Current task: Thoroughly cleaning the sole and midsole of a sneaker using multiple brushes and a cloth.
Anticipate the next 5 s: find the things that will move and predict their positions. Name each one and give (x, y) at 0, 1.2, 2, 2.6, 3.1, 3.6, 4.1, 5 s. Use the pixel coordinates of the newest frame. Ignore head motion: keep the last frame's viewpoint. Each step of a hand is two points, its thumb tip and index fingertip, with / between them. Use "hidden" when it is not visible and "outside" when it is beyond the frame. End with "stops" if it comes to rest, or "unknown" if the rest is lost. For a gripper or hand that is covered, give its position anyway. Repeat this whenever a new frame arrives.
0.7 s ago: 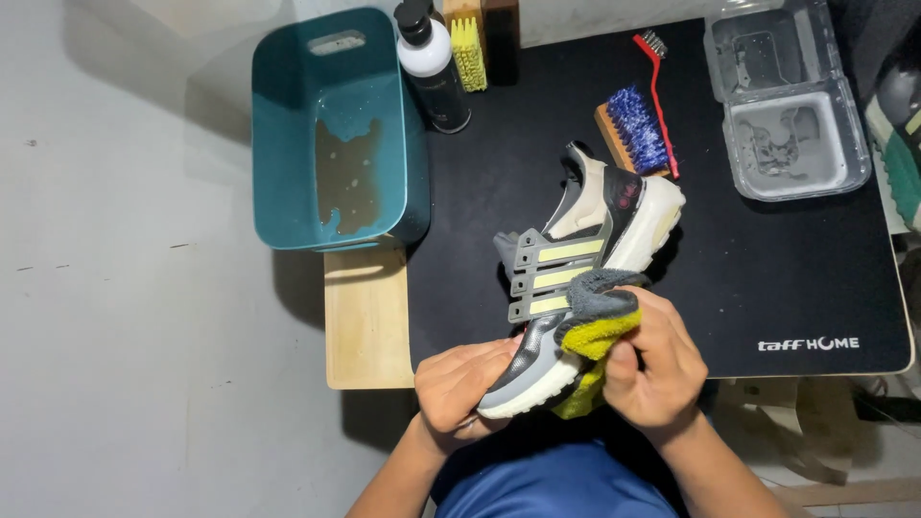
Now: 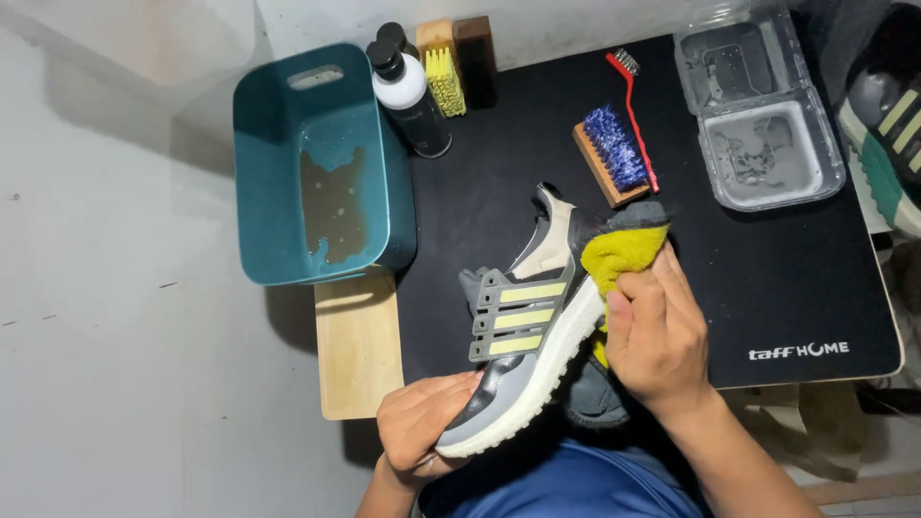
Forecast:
grey and beige sneaker with yellow stripes: (530, 324) (524, 339) (538, 349) (519, 340) (510, 334) (508, 336) (514, 341) (519, 341)
yellow and grey microfiber cloth: (619, 266) (617, 298) (640, 345) (642, 320) (715, 299) (646, 297) (663, 292) (661, 301)
left hand: (466, 441)/(479, 391) (437, 454)/(452, 403) (442, 449)/(462, 407) (437, 417)/(430, 386) (431, 411)/(421, 380) (434, 415)/(427, 382) (431, 415)/(425, 384) (440, 419)/(431, 387)
right hand: (615, 300)/(621, 285) (631, 266)/(631, 261) (643, 254)/(615, 240) (670, 263)/(645, 229) (784, 278)/(742, 237) (633, 316)/(646, 270) (664, 313)/(683, 270) (652, 321)/(672, 278)

